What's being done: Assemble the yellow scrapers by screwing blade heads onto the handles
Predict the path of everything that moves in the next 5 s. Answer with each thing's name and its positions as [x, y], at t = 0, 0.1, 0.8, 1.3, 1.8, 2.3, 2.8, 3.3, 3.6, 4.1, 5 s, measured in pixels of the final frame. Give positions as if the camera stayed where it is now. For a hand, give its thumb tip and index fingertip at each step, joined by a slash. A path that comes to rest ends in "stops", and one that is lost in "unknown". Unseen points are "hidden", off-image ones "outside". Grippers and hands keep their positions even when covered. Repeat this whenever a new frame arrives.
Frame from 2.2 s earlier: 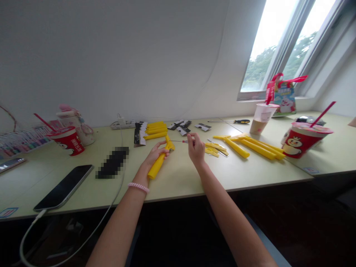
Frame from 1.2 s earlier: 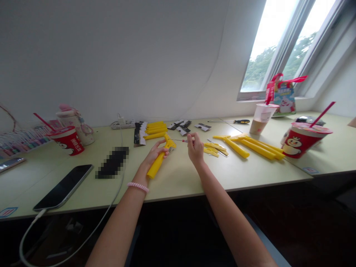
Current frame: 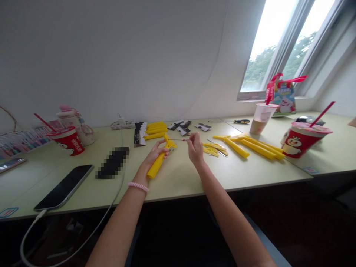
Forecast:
yellow scraper: [159, 160] [159, 161] [160, 161] [160, 161] [160, 161] [159, 161] [158, 156] [161, 154] [161, 154] [159, 154] [151, 146]
small screwdriver: [184, 139] [184, 140] [184, 141] [184, 141] [184, 142] [193, 135] [184, 144] [186, 147] stops
black and white card sleeve: [183, 131] [183, 131] [183, 131] [183, 131] [183, 131] [183, 131] [183, 131] [183, 131] [181, 129] [178, 127] [172, 140]
left hand: [169, 150]/[167, 140] [169, 150]/[167, 140] [171, 151]/[168, 139] [171, 152]/[169, 139] [170, 152]/[168, 140] [169, 150]/[167, 138] [163, 145]/[161, 138] [166, 142]/[165, 136] [165, 142]/[163, 137] [163, 143]/[161, 138] [146, 140]/[148, 133]
right hand: [189, 139]/[190, 139] [188, 139]/[189, 139] [187, 138]/[188, 139] [187, 138]/[186, 140] [186, 138]/[184, 140] [195, 134]/[192, 133] [186, 145]/[186, 142] [180, 134]/[181, 132] [182, 135]/[183, 133] [182, 131]/[182, 134] [181, 141]/[183, 140]

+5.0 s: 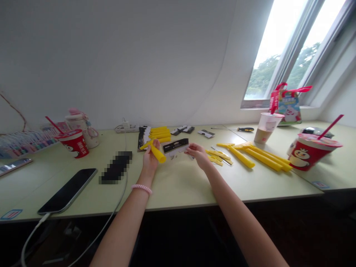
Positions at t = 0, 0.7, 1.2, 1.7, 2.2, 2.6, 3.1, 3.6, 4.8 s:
yellow scraper: [155, 151] [160, 148] [167, 150] [179, 157] [184, 160] [180, 156] [178, 148] [174, 143] [159, 141]
black and white card sleeve: [176, 147] [175, 156] [180, 154] [179, 154] [179, 154] [176, 152] [165, 145] [158, 144] [144, 143]
left hand: [150, 145]/[152, 139] [159, 144]/[160, 140] [163, 143]/[168, 140] [170, 147]/[177, 149] [164, 145]/[178, 146] [172, 152]/[174, 148] [163, 149]/[157, 140] [155, 148]/[155, 144] [154, 153]/[153, 150]
right hand: [185, 149]/[187, 148] [184, 147]/[185, 151] [185, 148]/[186, 151] [187, 147]/[188, 149] [187, 146]/[190, 148] [183, 162]/[186, 139] [188, 154]/[187, 149] [195, 147]/[193, 141] [192, 151]/[188, 149]

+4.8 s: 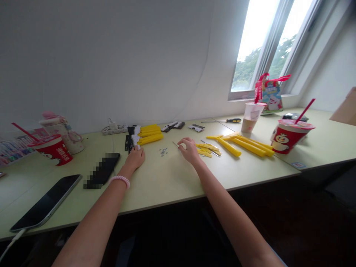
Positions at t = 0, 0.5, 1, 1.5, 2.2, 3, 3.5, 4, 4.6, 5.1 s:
yellow scraper handle: [227, 146] [221, 139] [221, 140] [163, 155] [163, 164] [165, 167] [166, 167] [166, 168] [166, 168] [165, 171]
metal blade strip: hidden hidden hidden hidden hidden hidden hidden hidden [197, 142] [181, 135]
left hand: [144, 152]/[143, 149] [146, 147]/[144, 144] [143, 147]/[144, 143] [154, 141]/[157, 141] [159, 146]/[161, 146] [163, 146]/[165, 146] [165, 147]/[167, 147] [165, 147]/[169, 148] [166, 147]/[169, 148] [171, 149]/[175, 150]
right hand: [182, 146]/[177, 145] [218, 144]/[215, 142] [222, 144]/[222, 139] [164, 163]/[160, 152] [206, 148]/[206, 148] [205, 151]/[205, 151] [194, 146]/[198, 146] [196, 151]/[197, 146] [200, 145]/[200, 145] [180, 140]/[181, 139]

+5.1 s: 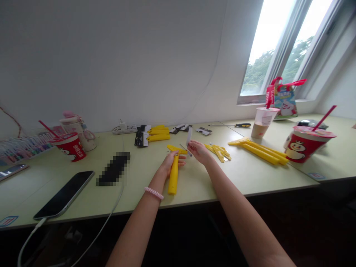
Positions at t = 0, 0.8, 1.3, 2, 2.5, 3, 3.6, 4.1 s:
metal blade strip: [189, 137] [192, 145] [187, 143] [186, 143] [181, 148] [180, 150] [178, 149] [176, 151]
left hand: [179, 151]/[183, 152] [185, 152]/[186, 153] [183, 151]/[178, 142] [181, 148]/[175, 140] [181, 147]/[176, 148] [182, 149]/[178, 150] [178, 148]/[176, 149] [175, 147]/[172, 148]
right hand: [188, 143]/[190, 142] [186, 147]/[187, 146] [185, 149]/[186, 151] [187, 148]/[187, 151] [185, 147]/[184, 151] [183, 149]/[181, 151] [182, 149]/[180, 152] [182, 151]/[184, 154]

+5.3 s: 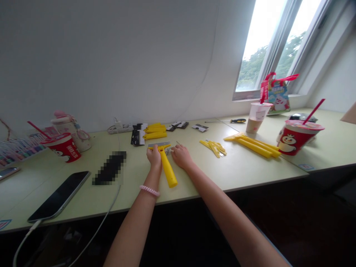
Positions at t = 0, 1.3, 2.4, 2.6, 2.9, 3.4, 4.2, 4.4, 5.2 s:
yellow scraper handle: [167, 167] [168, 169] [169, 175] [169, 175] [169, 176] [170, 177] [172, 177] stops
metal blade strip: [159, 145] [162, 144] [175, 148] [173, 147] hidden hidden hidden hidden hidden
yellow plastic clamp plate: hidden hidden [180, 141] [176, 144] [175, 148] stops
left hand: [157, 145]/[156, 146] [160, 144]/[159, 146] [173, 147]/[171, 148] [173, 147]/[172, 147] [172, 147]/[171, 148] [167, 145]/[171, 148] [170, 143]/[175, 148] [179, 149]/[178, 149] [177, 148]/[178, 148]
right hand: [173, 152]/[171, 151] [211, 145]/[212, 147] [182, 146]/[180, 146] [178, 150]/[176, 150] [178, 151]/[177, 151] [177, 153]/[176, 152] [179, 154]/[175, 145] [181, 153]/[177, 143] [180, 148]/[178, 147]

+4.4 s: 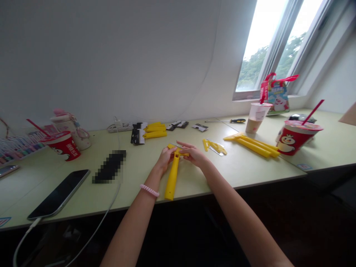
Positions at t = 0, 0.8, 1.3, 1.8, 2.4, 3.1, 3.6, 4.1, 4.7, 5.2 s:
yellow scraper handle: [173, 175] [171, 174] [169, 171] [167, 164] [166, 163] [166, 167] [168, 173] [168, 174] [164, 164] [164, 164]
yellow plastic clamp plate: [178, 151] [177, 149] [173, 146] [158, 142] [157, 143] [163, 144] [174, 149] [175, 149] [154, 145] [155, 145]
left hand: [179, 148]/[177, 149] [177, 147]/[178, 148] [175, 146]/[174, 147] [161, 142]/[159, 145] [159, 143]/[158, 146] [166, 145]/[165, 147] [180, 151]/[179, 150] [178, 151]/[177, 151] [156, 145]/[156, 146] [158, 145]/[157, 147]
right hand: [181, 152]/[177, 143] [180, 148]/[178, 147] [179, 144]/[179, 149] [171, 149]/[169, 151] [172, 150]/[167, 150] [179, 148]/[177, 148] [173, 148]/[172, 147] [176, 143]/[176, 142] [173, 149]/[168, 146] [174, 148]/[169, 149]

